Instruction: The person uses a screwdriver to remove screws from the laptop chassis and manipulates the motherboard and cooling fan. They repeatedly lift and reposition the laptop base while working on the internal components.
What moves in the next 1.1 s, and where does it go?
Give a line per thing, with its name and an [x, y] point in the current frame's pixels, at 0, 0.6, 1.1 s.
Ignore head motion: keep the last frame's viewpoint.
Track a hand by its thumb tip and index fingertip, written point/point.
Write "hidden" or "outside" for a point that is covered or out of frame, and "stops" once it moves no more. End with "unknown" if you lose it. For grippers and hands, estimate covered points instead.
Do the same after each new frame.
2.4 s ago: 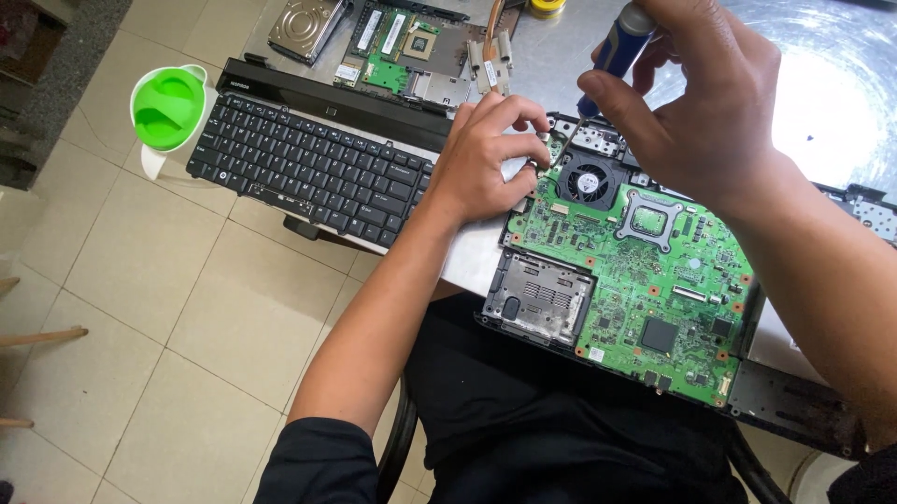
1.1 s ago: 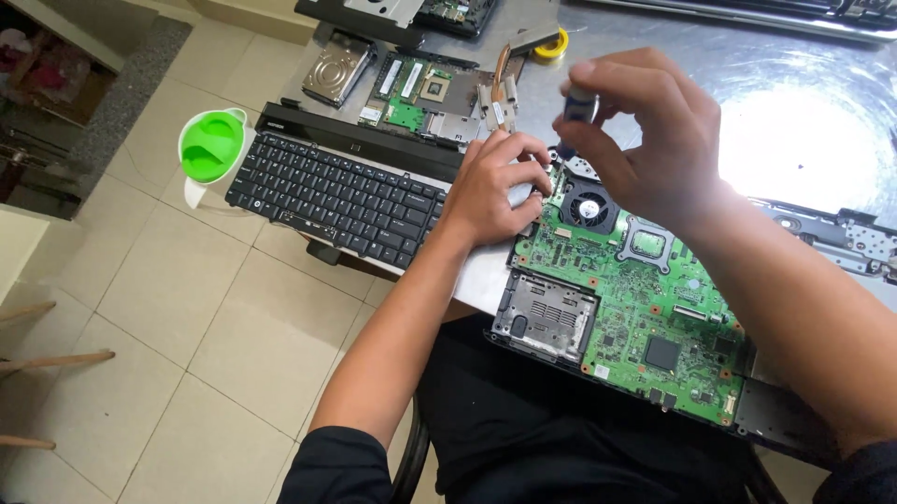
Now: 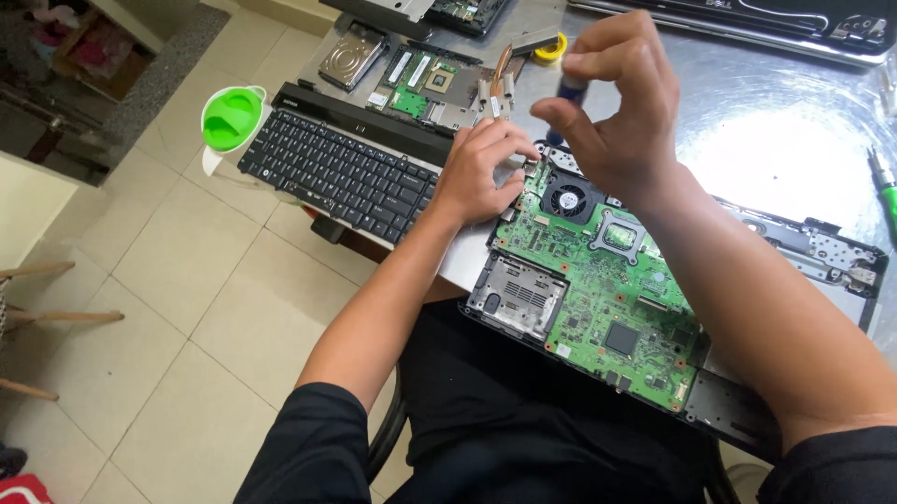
blue-handled screwdriver: [565, 105] [560, 123] [553, 123]
right hand: [543, 96]/[574, 68] [561, 81]/[578, 71] [557, 73]/[568, 62]

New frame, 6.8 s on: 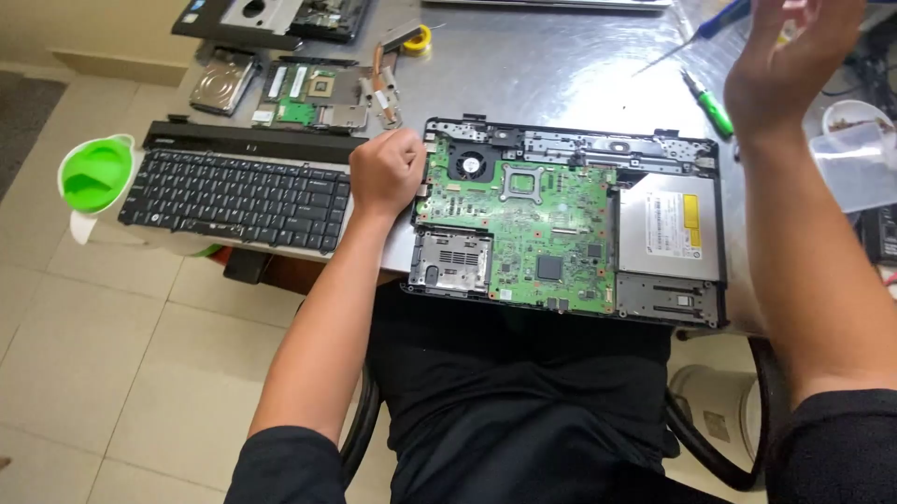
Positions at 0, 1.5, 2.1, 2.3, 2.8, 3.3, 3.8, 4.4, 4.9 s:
blue-handled screwdriver: [715, 24] [483, 40] [461, 71] [458, 75] stops
left hand: [411, 140]/[405, 169] [426, 131]/[423, 121] [429, 134]/[418, 129] [430, 135]/[418, 129] [418, 131]/[411, 93] [426, 136]/[418, 95] [422, 143]/[426, 106] stops
right hand: outside outside [482, 47]/[504, 8] [471, 65]/[499, 14] [467, 60]/[493, 19] [472, 59]/[498, 19] [470, 49]/[497, 14] [462, 54]/[486, 21] [459, 55]/[484, 24]

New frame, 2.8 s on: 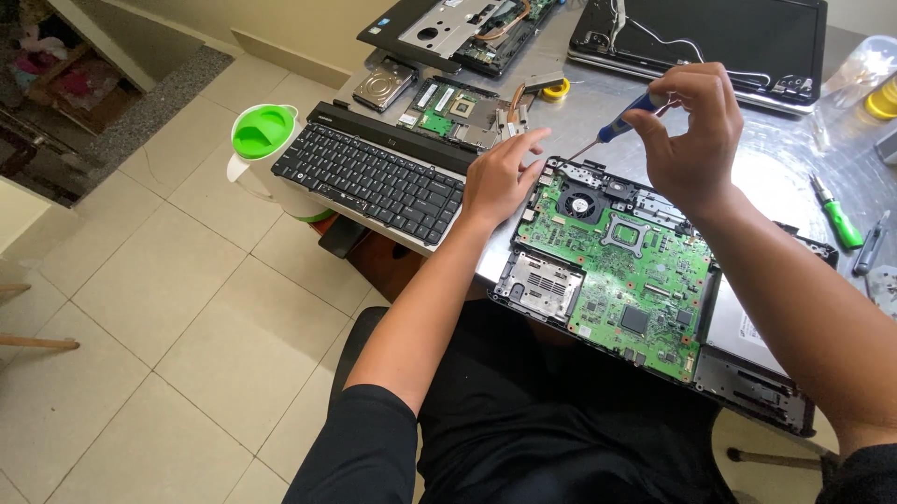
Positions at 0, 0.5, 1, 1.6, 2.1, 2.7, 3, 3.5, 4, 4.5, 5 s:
blue-handled screwdriver: [621, 125] [622, 126] [623, 123] [616, 126] [615, 127] [580, 111] [580, 110] [577, 107] [587, 99] stops
left hand: [540, 165]/[547, 131] [545, 171]/[553, 134] [541, 176]/[557, 145] [541, 177]/[558, 146] [541, 176]/[557, 141] [521, 155]/[500, 92] [525, 159]/[506, 100] [523, 158]/[501, 100] [508, 160]/[483, 95] [488, 157]/[467, 102] [498, 152]/[496, 106]
right hand: [627, 112]/[661, 85] [633, 113]/[666, 85] [634, 104]/[666, 81] [621, 107]/[653, 85] [617, 107]/[650, 87] [581, 77]/[599, 70] [580, 70]/[600, 66] [574, 81]/[595, 71] [609, 61]/[613, 55] [595, 67]/[611, 63] [610, 60]/[618, 59]

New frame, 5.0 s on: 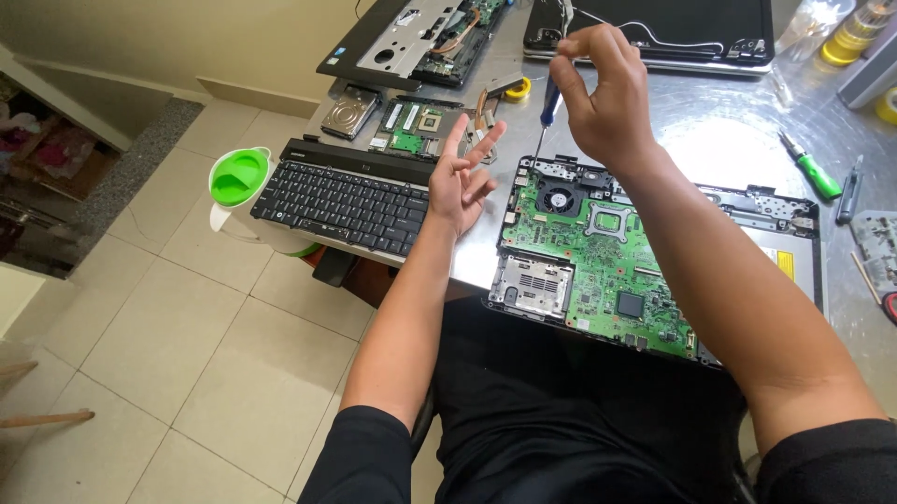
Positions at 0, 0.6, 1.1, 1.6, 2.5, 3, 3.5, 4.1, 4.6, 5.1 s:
blue-handled screwdriver: [551, 102] [549, 106] [548, 102] [545, 108] [535, 111] [536, 104] [871, 107] [863, 344] [853, 330] [871, 327]
left hand: [469, 162]/[461, 118] [467, 161]/[458, 118] [406, 141]/[476, 112] [408, 139]/[483, 114] [428, 132]/[482, 116] [494, 143]/[499, 123] [519, 160]/[517, 133] [547, 180]/[549, 144] [518, 172]/[487, 121] [536, 221]/[507, 191]
right hand: [559, 60]/[567, 57] [541, 62]/[564, 60] [554, 62]/[562, 57] [537, 66]/[559, 65] [526, 78]/[543, 64] [528, 96]/[547, 59] [858, 135]/outside [866, 353]/[889, 366] [852, 344]/[866, 348] [810, 366]/[855, 330]

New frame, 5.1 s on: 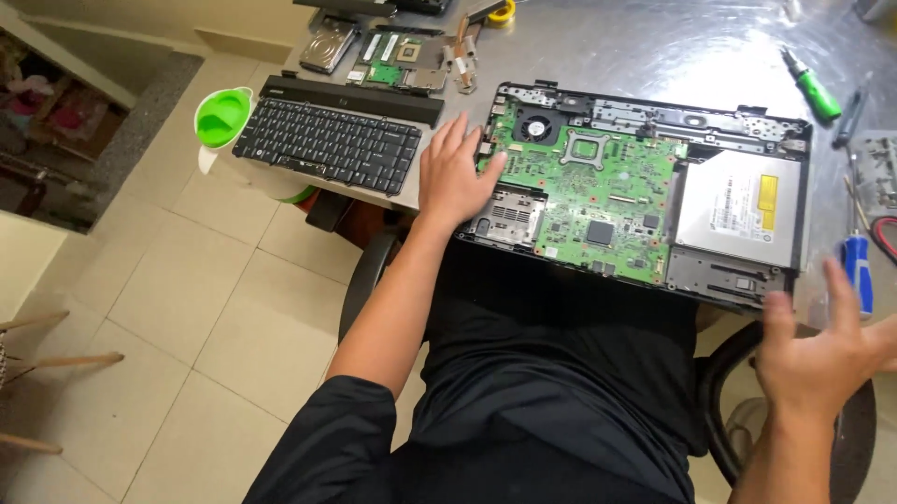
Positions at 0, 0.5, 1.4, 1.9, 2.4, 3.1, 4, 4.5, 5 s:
laptop base with green motherboard: [631, 195] [631, 195] [625, 194] [638, 209] [682, 276] [665, 270] [608, 292] [652, 277] [642, 297]
left hand: [507, 153]/[481, 125] [511, 161]/[483, 124] [505, 165]/[479, 120] [471, 194]/[440, 125] [480, 260]/[455, 181] [474, 257]/[454, 179] [459, 260]/[478, 215] [476, 207]/[471, 172] [477, 235]/[461, 186]
right hand: [777, 294]/[833, 259] [727, 286]/[814, 257] [727, 293]/[804, 273] [755, 315]/[828, 290] [845, 368]/[836, 336] [844, 371]/[851, 361] unknown

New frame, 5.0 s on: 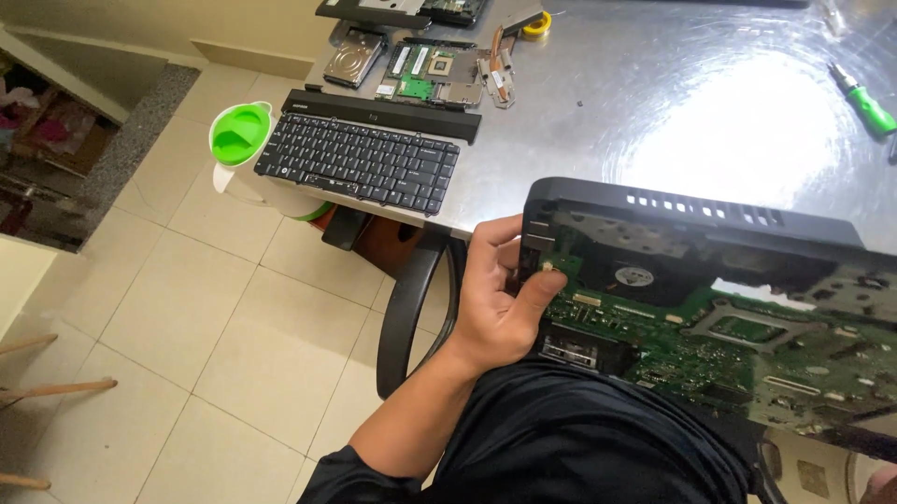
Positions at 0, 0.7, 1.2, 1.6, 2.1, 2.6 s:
laptop base with green motherboard: [771, 343] [693, 255] [670, 205] [679, 197] [675, 200] [695, 201]
left hand: [561, 269]/[540, 215] [520, 163]/[519, 159] [551, 118]/[514, 118] [577, 125]/[525, 109] [585, 138]/[531, 126] [573, 206]/[542, 140]

